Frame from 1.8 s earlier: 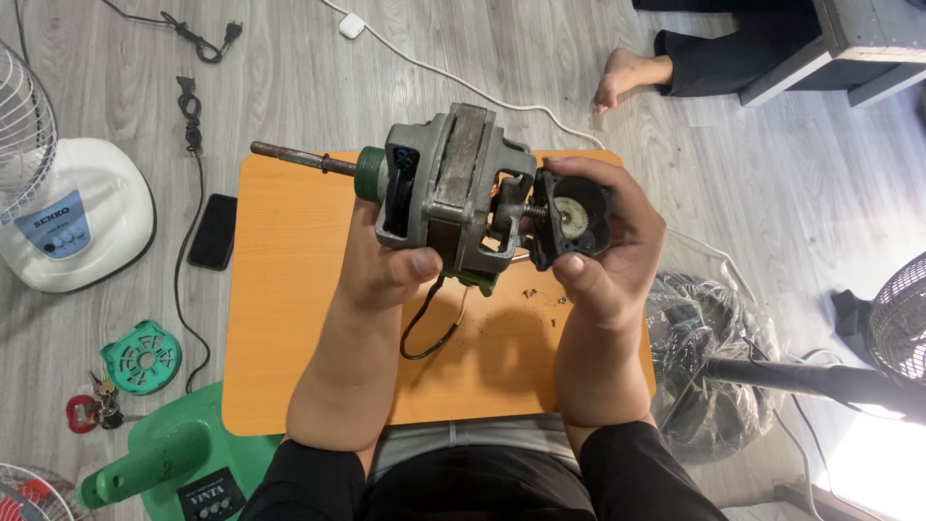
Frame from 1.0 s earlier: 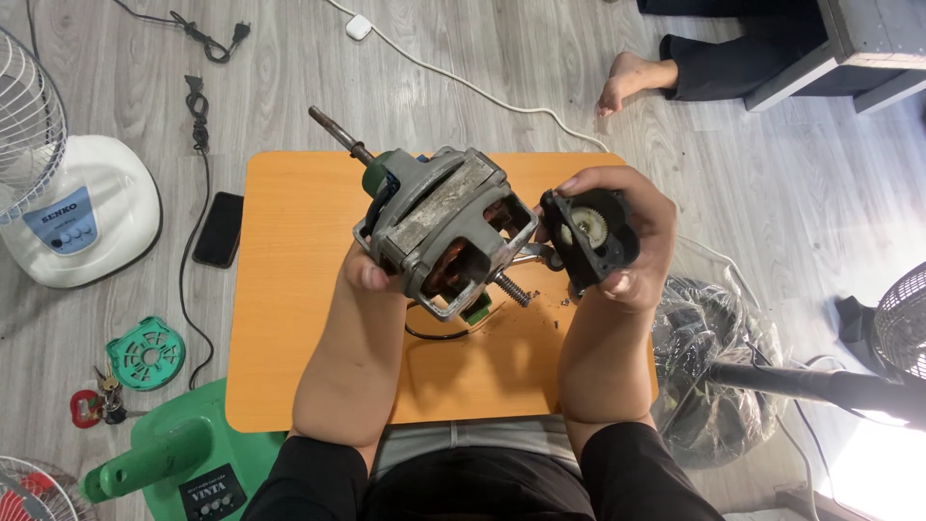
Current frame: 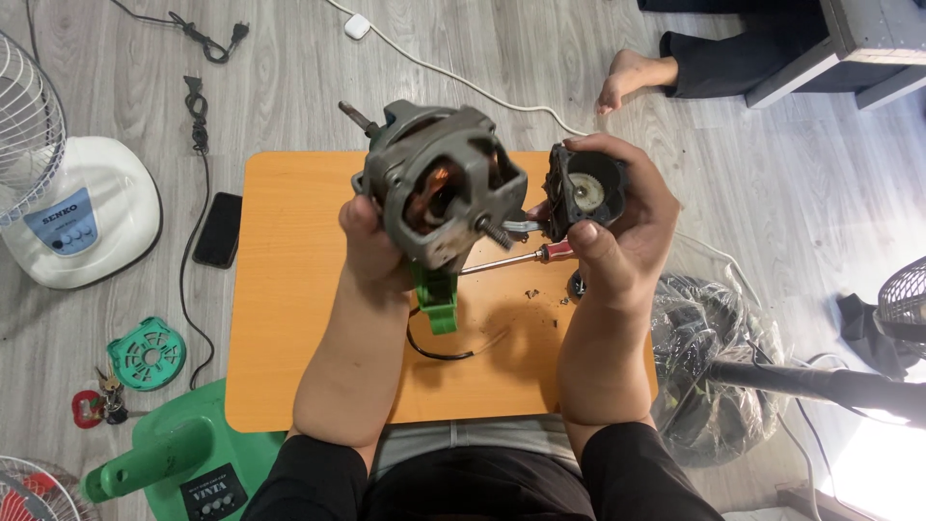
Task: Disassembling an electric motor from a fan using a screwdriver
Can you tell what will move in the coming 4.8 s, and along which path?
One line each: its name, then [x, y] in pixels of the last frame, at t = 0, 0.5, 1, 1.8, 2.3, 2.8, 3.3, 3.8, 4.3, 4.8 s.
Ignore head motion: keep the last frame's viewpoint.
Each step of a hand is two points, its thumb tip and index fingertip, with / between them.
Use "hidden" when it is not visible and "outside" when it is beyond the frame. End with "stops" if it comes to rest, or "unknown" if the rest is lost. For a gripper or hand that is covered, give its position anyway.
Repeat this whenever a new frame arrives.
gray metal fan motor with green bracket: [437, 179] [445, 135] [411, 116] [516, 116] [500, 136] [415, 130] [356, 143] [410, 149] [454, 203] [435, 182]
black gearbox housing with white gear: [584, 191] [543, 231] [421, 227] [596, 193] [581, 229] [531, 231] [519, 224] [558, 246] [623, 301] [609, 295]
left hand: [364, 201]/[435, 155] [462, 181]/[445, 121] [450, 163]/[362, 86] [522, 192]/[453, 95] [485, 162]/[447, 97] [444, 167]/[351, 105] [429, 185]/[291, 162] [477, 217]/[355, 166] [483, 313]/[324, 97] [443, 275]/[353, 112]
right hand: [575, 224]/[576, 148] [509, 274]/[548, 187] [444, 353]/[452, 315] [593, 224]/[608, 149] [628, 250]/[566, 187] [523, 269]/[558, 191] [494, 255]/[530, 195] [578, 267]/[543, 217] [647, 332]/[620, 266] [637, 356]/[596, 250]

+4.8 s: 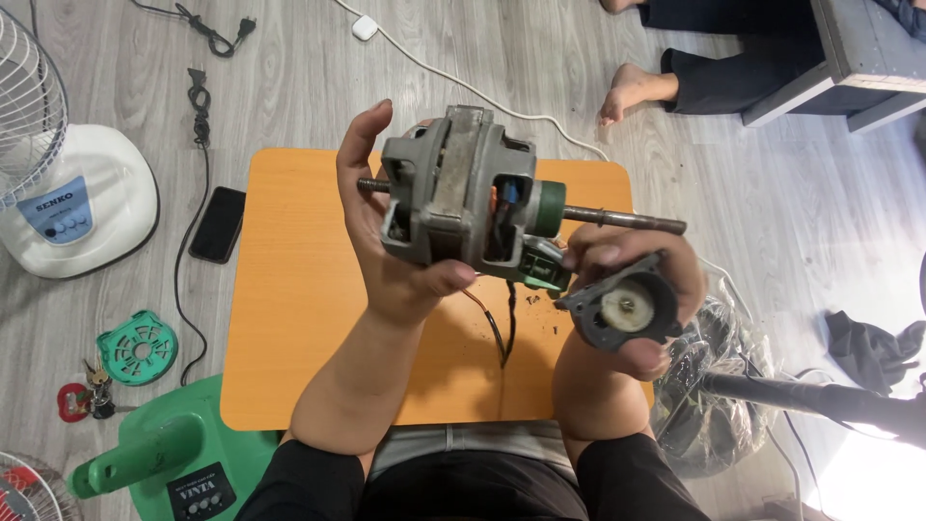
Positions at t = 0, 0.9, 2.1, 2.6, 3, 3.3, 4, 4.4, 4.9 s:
gray metal fan motor with green bracket: [459, 188] [450, 197] [424, 125] [425, 128] [434, 137] [453, 144] [436, 173] [436, 195] [419, 214]
black gearbox housing with white gear: [625, 305] [605, 223] [553, 114] [540, 136] [550, 167] [576, 148] [563, 175] [563, 234] [549, 250]
left hand: [465, 280]/[378, 116] [377, 162]/[500, 128] [347, 126]/[374, 98] [440, 194]/[429, 152] [456, 185]/[445, 136] [438, 191]/[453, 139] [358, 182]/[461, 108] [357, 205]/[472, 116] [345, 193]/[467, 93]
right hand: [653, 366]/[611, 261] [687, 230]/[547, 174] [466, 237]/[647, 143] [461, 251]/[629, 134] [526, 230]/[605, 119] [568, 196]/[638, 122] [552, 222]/[625, 136] [554, 279]/[619, 180] [568, 298]/[568, 201]

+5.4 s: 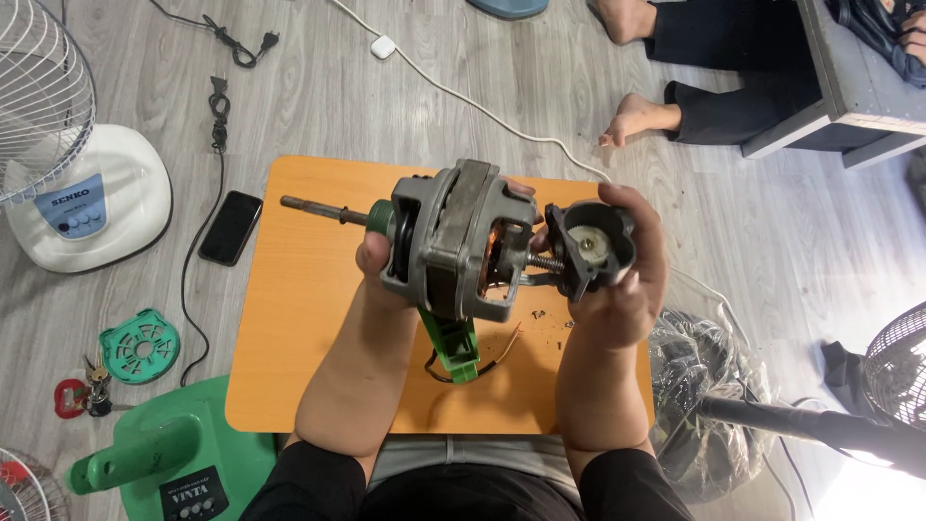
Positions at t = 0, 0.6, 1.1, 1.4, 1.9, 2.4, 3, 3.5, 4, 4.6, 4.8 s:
gray metal fan motor with green bracket: [457, 240] [506, 283] [513, 274] [492, 270] [502, 263] [458, 253] [431, 236] [424, 216] [428, 200] [385, 195] [378, 201]
black gearbox housing with white gear: [590, 247] [624, 270] [615, 282] [594, 306] [613, 272] [586, 251] [560, 228] [539, 164] [532, 143] [495, 195] [475, 209]
left hand: [396, 256]/[506, 151] [439, 346]/[516, 207] [457, 324]/[514, 198] [447, 289]/[518, 195] [437, 313]/[510, 192] [385, 300]/[482, 184] [355, 281]/[446, 165] [353, 260]/[380, 165] [368, 263]/[408, 173] [309, 221]/[426, 133] [315, 201]/[440, 144]
right hand: [650, 279]/[628, 198] [666, 330]/[639, 239] [622, 332]/[628, 256] [581, 354]/[599, 273] [632, 370]/[649, 185] [521, 509]/[503, 505] outside [421, 402]/[474, 397] [460, 307]/[560, 157] [459, 303]/[534, 221] [454, 304]/[516, 231]

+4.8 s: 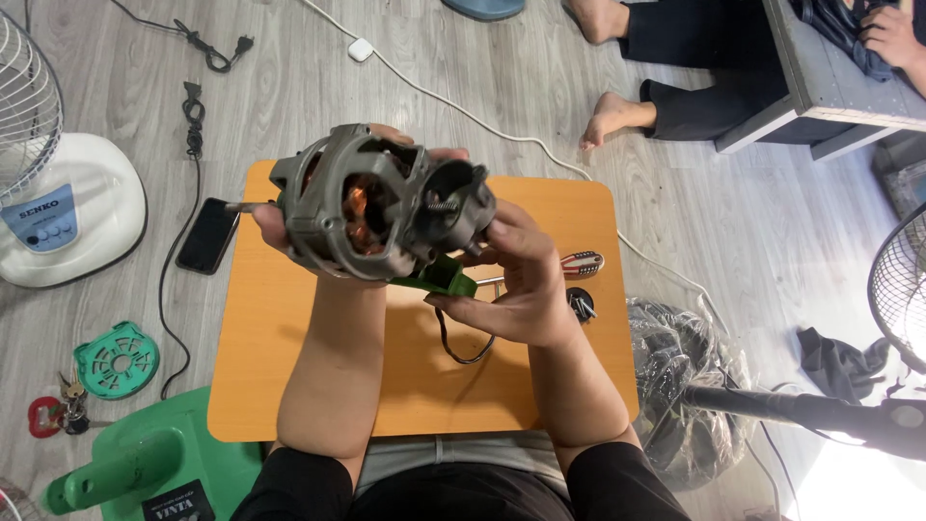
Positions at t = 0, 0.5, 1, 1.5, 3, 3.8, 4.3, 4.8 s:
gray metal fan motor with green bracket: [354, 201] [352, 232] [359, 242] [371, 202] [474, 174] [467, 198] [457, 209] [402, 167]
black gearbox housing with white gear: [453, 207] [439, 263] [458, 278] [473, 223] [551, 243] [550, 258] [535, 272] [462, 242]
left hand: [289, 201]/[414, 142] [252, 241]/[425, 179] [270, 208]/[394, 153] [315, 178]/[391, 127] [464, 232]/[473, 167] [469, 285]/[422, 159] [464, 315]/[421, 177] [392, 281]/[412, 143]
right hand: [436, 302]/[494, 227] [452, 296]/[479, 272] [442, 291]/[478, 233] [408, 284]/[416, 228] [537, 322]/[615, 217] [491, 294]/[595, 232] [478, 311]/[582, 254] [611, 513]/[596, 500]

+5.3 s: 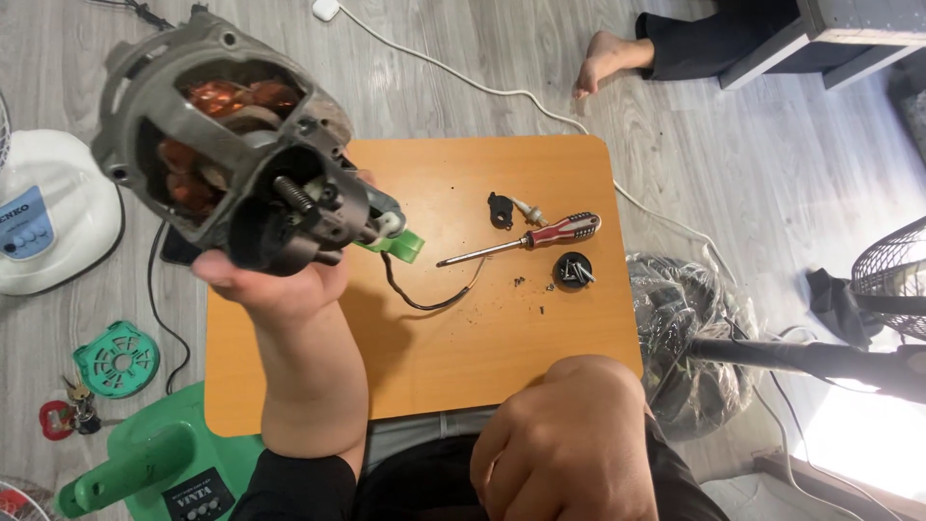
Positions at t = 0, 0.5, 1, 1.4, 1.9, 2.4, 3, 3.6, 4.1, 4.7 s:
gray metal fan motor with green bracket: [217, 127] [175, 146] [187, 112] [191, 118] [207, 117] [213, 120] [214, 113] [247, 122] [267, 117] [353, 121]
black gearbox housing with white gear: [297, 210] [259, 230] [191, 219] [199, 212] [226, 198] [247, 200] [241, 191] [300, 190] [326, 182] [397, 191]
red and white handled screwdriver: [528, 240] [528, 240] [534, 238] [537, 233] [614, 216] [617, 216] [618, 217] [610, 216] [629, 223] [643, 240]
left hand: [209, 266]/[254, 129] [145, 279]/[216, 115] [116, 282]/[221, 122] [123, 278]/[230, 125] [143, 244]/[233, 118] [155, 233]/[226, 124] [152, 223]/[221, 113] [216, 202]/[236, 103] [254, 186]/[269, 108] [361, 187]/[363, 103]
right hand: outside/[581, 491] [563, 232]/[565, 194] [579, 247]/[582, 216] [595, 235]/[596, 204] [697, 177]/[663, 164] [700, 172]/[666, 162] [699, 172]/[665, 161] [687, 171]/[654, 158] [708, 171]/[670, 158] [746, 211]/[716, 180]

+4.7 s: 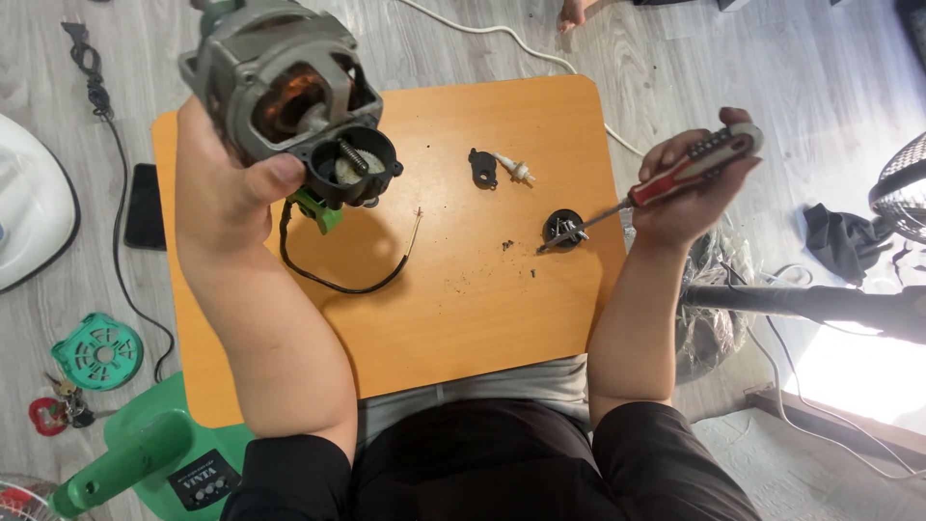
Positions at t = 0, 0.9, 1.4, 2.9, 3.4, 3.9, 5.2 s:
gray metal fan motor with green bracket: [282, 80] [381, 169] [408, 174] [395, 184] stops
black gearbox housing with white gear: [347, 164] [388, 225] [412, 230] hidden hidden hidden [410, 234]
red and white handled screwdriver: [637, 197] [627, 190] [615, 184] [616, 173] [615, 172] [618, 171] [617, 162]
small dark screw: [540, 250] [521, 266] [514, 269] [513, 235] [510, 232] hidden hidden
left hand: [297, 166]/[294, 55] [394, 205]/[365, 175] [424, 213]/[389, 175] [523, 242]/[530, 214] [503, 234]/[503, 237] [498, 242]/[506, 223] [474, 176]/[477, 183]
right hand: [749, 154]/[716, 120] [735, 138]/[694, 104] [717, 127]/[673, 101] [716, 128]/[677, 105] [715, 129]/[678, 105] [715, 130]/[683, 103] [715, 138]/[685, 117]

